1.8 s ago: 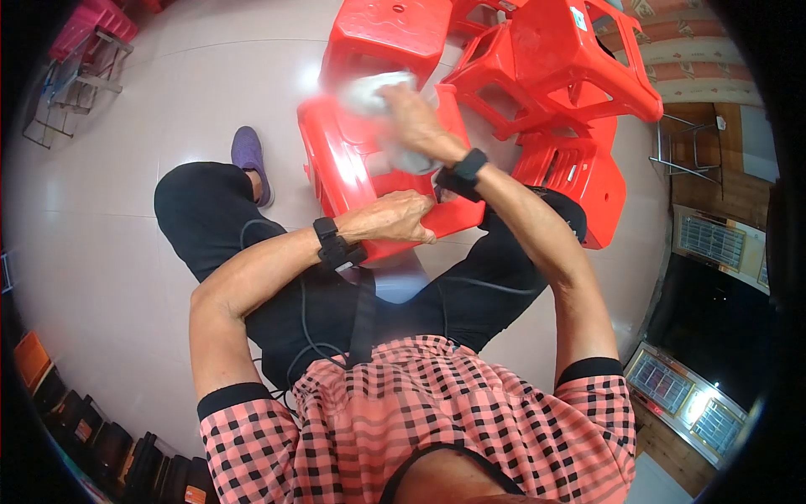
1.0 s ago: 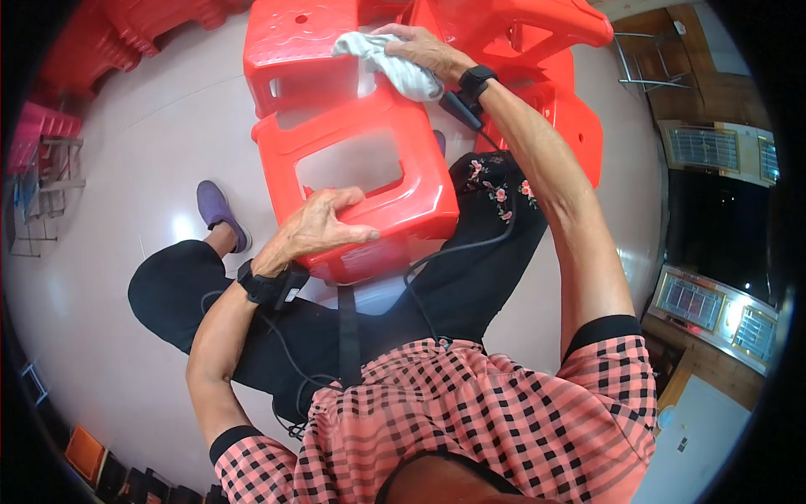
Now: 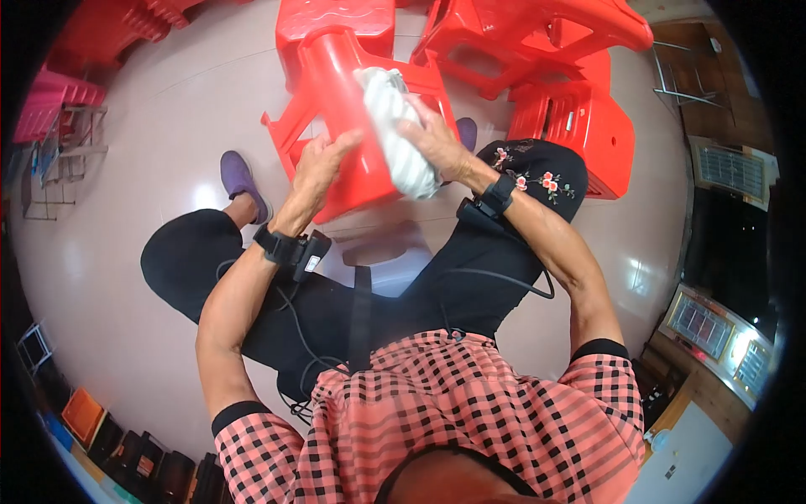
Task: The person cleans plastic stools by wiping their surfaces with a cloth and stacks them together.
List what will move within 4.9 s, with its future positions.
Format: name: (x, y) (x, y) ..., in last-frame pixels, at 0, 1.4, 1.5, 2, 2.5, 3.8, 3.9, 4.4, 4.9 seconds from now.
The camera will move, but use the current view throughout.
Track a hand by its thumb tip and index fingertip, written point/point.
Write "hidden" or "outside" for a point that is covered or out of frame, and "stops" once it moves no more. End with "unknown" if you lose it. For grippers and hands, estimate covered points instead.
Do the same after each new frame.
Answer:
white striped cloth: (401, 132) (399, 100) (397, 105) (407, 105) (419, 149) (474, 54) (469, 66) (484, 85) (487, 149)
red plastic stool: (355, 126) (320, 124) (323, 124) (301, 107) (302, 92) (356, 88) (356, 89) (362, 89) (362, 74)
left hand: (356, 138)/(355, 143) (264, 122)/(275, 113) (277, 121)/(285, 113) (242, 116)/(250, 103) (209, 107)/(226, 102) (277, 134)/(275, 116) (274, 136)/(272, 118) (278, 127)/(273, 108) (271, 127)/(263, 99)
right hand: (394, 123)/(391, 108) (396, 104)/(404, 75) (389, 103)/(398, 82) (412, 125)/(420, 101) (414, 102)/(397, 101) (477, 41)/(478, 41) (474, 54)/(469, 55) (498, 73)/(494, 81) (503, 145)/(508, 126)

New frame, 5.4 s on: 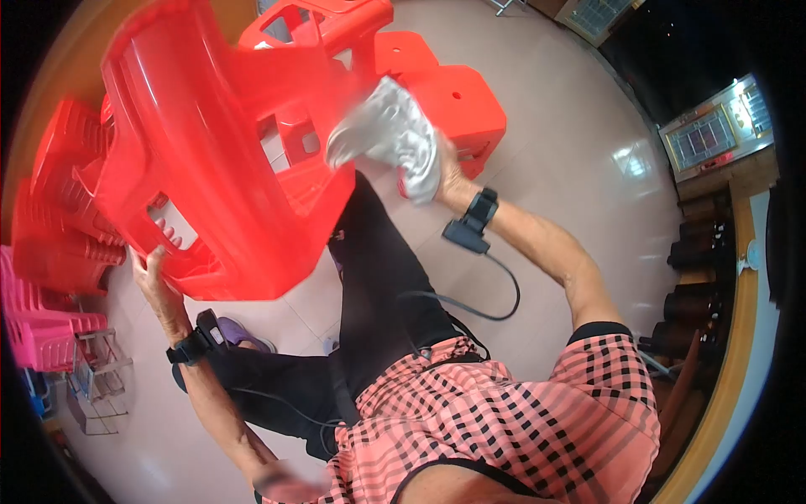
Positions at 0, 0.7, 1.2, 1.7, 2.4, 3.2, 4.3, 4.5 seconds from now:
white striped cloth: (393, 136) (438, 217) (472, 215) (465, 220) (433, 108) (416, 216) (233, 195) (222, 289)
red plastic stool: (220, 157) (482, 111) (460, 99) (463, 105) (442, 89) (434, 107) stops
red plastic stool: (321, 38) (321, 38) (321, 38) (321, 38) (321, 38) (321, 38) (213, 102) (178, 198)
left hand: (156, 244)/(144, 220) (368, 93)/(379, 95) (374, 94)/(383, 101) (338, 51)/(362, 60) (320, 85)/(333, 92) (233, 205)/(245, 208) (185, 248)/(203, 240) (169, 279)/(188, 261)
right hand: (430, 122)/(408, 124) (445, 193)/(445, 171) (488, 193)/(486, 174) (490, 179)/(497, 161) (461, 80)/(439, 92) (410, 187)/(421, 199) (218, 115)/(239, 136) (185, 191)/(209, 213)

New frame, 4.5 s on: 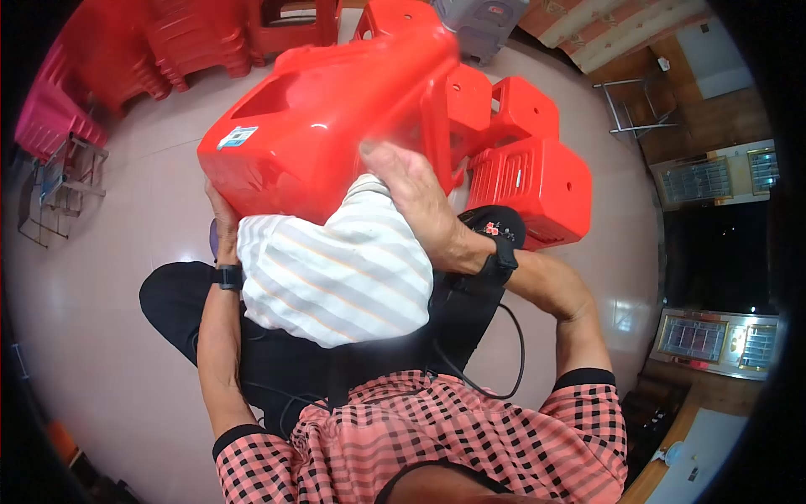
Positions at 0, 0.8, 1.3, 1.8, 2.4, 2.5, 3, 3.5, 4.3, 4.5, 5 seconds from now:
white striped cloth: (338, 271) (372, 210) (410, 167) (274, 221) (308, 215) (326, 181) (359, 254) (309, 171) (402, 229) (375, 222) (316, 214)
red plastic stool: (330, 126) (329, 227) (337, 222) (345, 220) (339, 216) (339, 219) (336, 216) (338, 218) (336, 216) (318, 209) (293, 207)
left hand: (216, 174)/(242, 165) (273, 188)/(280, 203) (275, 220)/(287, 238) (290, 237)/(292, 235) (292, 225)/(295, 229) (291, 220)/(295, 231) (288, 217)/(295, 227) (286, 216)/(294, 221) (291, 220)/(285, 220) (282, 212)/(258, 199) (307, 197)/(270, 172)
right hand: (369, 140)/(366, 178) (396, 181)/(375, 192) (431, 144)/(426, 149) (280, 232)/(278, 205) (315, 205)/(310, 189) (334, 177)/(334, 159) (364, 257)/(366, 239) (324, 163)/(321, 157) (397, 217)/(390, 220) (375, 208)/(368, 210) (321, 196)/(324, 200)

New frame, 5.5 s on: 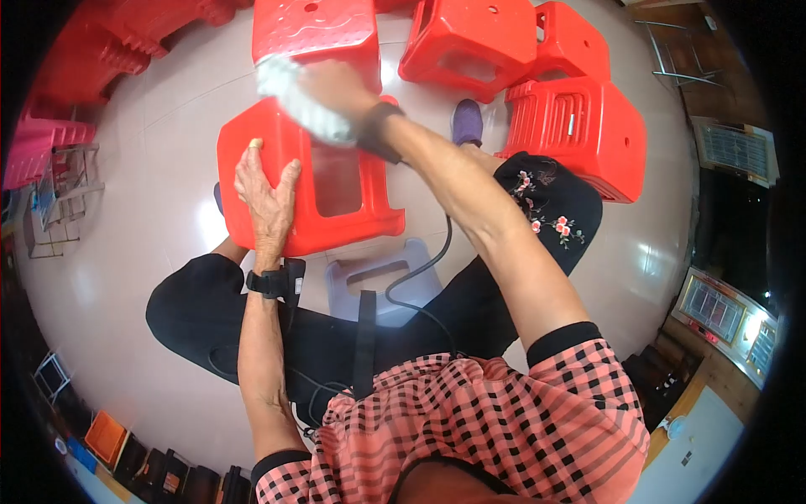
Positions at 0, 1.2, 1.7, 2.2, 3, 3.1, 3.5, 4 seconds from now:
white striped cloth: (302, 98) (404, 175) (289, 231) (419, 183) (318, 83) (335, 94) (375, 180) (349, 241)
left hand: (297, 164)/(259, 141) (263, 160)/(235, 143) (259, 161)/(234, 144) (252, 157)/(230, 143) (254, 163)/(229, 148) (255, 162)/(230, 147) (260, 158)/(231, 144) (266, 172)/(246, 149)
right hand: (299, 88)/(307, 82) (399, 166)/(402, 149) (323, 250)/(308, 227) (418, 173)/(424, 158) (337, 93)/(324, 79) (346, 95)/(335, 83) (366, 209)/(363, 184) (315, 210)/(330, 216)

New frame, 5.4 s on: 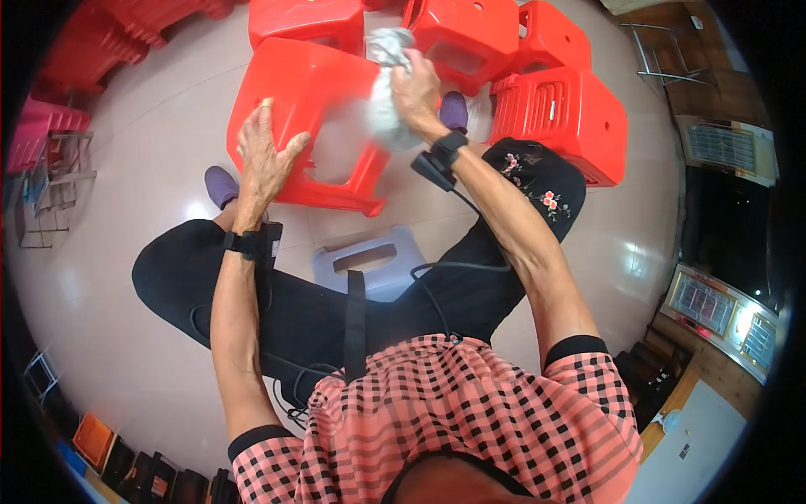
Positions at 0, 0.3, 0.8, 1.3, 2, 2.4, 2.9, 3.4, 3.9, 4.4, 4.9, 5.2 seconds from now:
white striped cloth: (390, 88) (266, 98) (363, 95) (366, 185) (382, 174) (398, 118) (395, 115) (399, 111) (357, 140) (372, 131) (367, 117) (375, 212)
red plastic stool: (315, 123) (327, 124) (314, 130) (311, 124) (319, 138) (354, 113) (355, 109) (346, 154) (359, 178) (351, 183) (350, 168) (342, 165)
left hand: (303, 137)/(265, 101) (281, 125)/(265, 98) (300, 155)/(263, 110) (280, 138)/(236, 115) (272, 144)/(266, 135) (304, 160)/(275, 120) (325, 165)/(308, 156) (290, 150)/(269, 142) (314, 155)/(298, 148) (310, 157)/(290, 156) (305, 154)/(285, 167) (303, 152)/(285, 163)
right hand: (400, 68)/(405, 53) (284, 132)/(276, 101) (387, 94)/(385, 69) (374, 193)/(367, 166) (361, 134)/(369, 137) (384, 80)/(385, 92) (388, 83)/(404, 85) (399, 82)/(406, 91) (338, 116)/(345, 108) (381, 106)/(373, 103) (367, 115)/(362, 98) (373, 215)/(366, 203)

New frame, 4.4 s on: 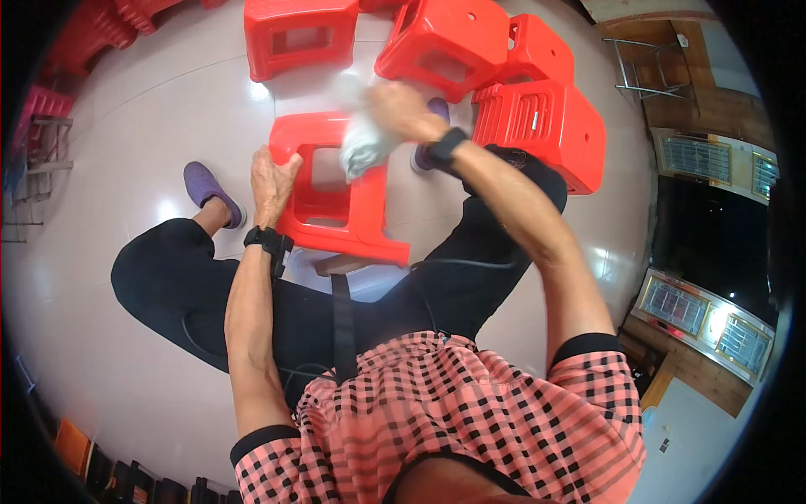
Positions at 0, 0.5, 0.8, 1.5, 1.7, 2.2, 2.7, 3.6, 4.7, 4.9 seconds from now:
white striped cloth: (363, 132) (359, 118) (363, 215) (315, 232) (385, 226) (449, 88) (408, 130) (265, 139) (232, 129) (232, 131)
red plastic stool: (338, 185) (336, 170) (328, 166) (344, 164) (342, 168) (314, 134) (312, 131) (335, 114) (564, 24) (611, 75)
left hand: (297, 156)/(276, 154) (292, 153)/(269, 165) (290, 151)/(269, 161) (274, 140)/(272, 153) (312, 164)/(282, 153) (271, 161)/(270, 167) (278, 158)/(274, 165) (232, 128)/(246, 120) (194, 125)/(208, 115) (195, 126)/(210, 118)
right hand: (374, 107)/(366, 104) (360, 116)/(356, 99) (361, 218)/(354, 206) (324, 229)/(322, 222) (388, 210)/(392, 208) (466, 85)/(468, 71) (405, 139)/(423, 127) (316, 171)/(328, 153) (653, 22)/(650, 19) (690, 96)/(677, 94)

